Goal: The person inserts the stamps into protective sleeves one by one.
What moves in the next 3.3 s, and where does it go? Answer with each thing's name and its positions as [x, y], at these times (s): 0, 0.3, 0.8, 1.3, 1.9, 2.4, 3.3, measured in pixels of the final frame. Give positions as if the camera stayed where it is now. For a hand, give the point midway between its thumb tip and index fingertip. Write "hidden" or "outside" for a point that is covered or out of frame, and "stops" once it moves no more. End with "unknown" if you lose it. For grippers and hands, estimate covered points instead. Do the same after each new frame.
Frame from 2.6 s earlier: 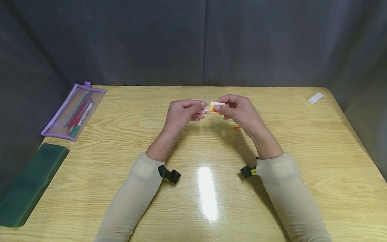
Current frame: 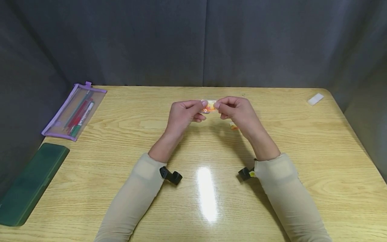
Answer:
left hand: [207, 104] [207, 104] [207, 104] [205, 104] [205, 106] [207, 108] [197, 109]

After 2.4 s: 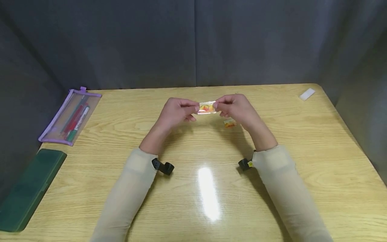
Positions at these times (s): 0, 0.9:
left hand: [200, 107] [191, 109]

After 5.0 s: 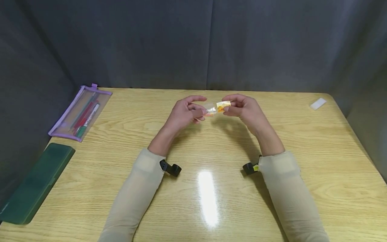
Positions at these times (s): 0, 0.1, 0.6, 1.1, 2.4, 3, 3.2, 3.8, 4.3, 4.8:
orange and yellow postage stamp: [224, 106] [224, 106] [225, 101] [225, 100] [222, 102] [220, 106] [220, 106] [218, 106] [216, 107] [214, 107]

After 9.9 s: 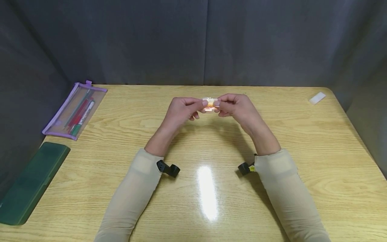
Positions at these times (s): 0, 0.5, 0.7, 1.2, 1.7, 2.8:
orange and yellow postage stamp: [210, 104] [210, 103] [211, 103] [211, 103] [215, 103] [225, 107]
clear plastic stamp sleeve: [210, 104] [210, 103] [211, 103] [211, 103] [215, 103] [225, 107]
left hand: [207, 105] [206, 104] [206, 103] [205, 104] [209, 105] [215, 107]
right hand: [214, 105] [216, 102] [217, 103] [219, 103] [223, 103] [231, 107]

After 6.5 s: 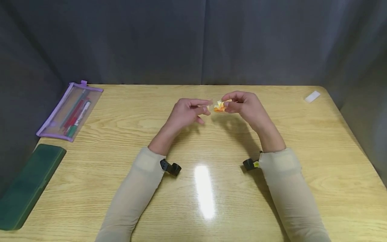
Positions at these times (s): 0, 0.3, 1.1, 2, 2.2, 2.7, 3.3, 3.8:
orange and yellow postage stamp: [224, 104] [224, 104] [224, 103] [226, 101] [226, 99] [225, 96] [223, 98] [222, 103]

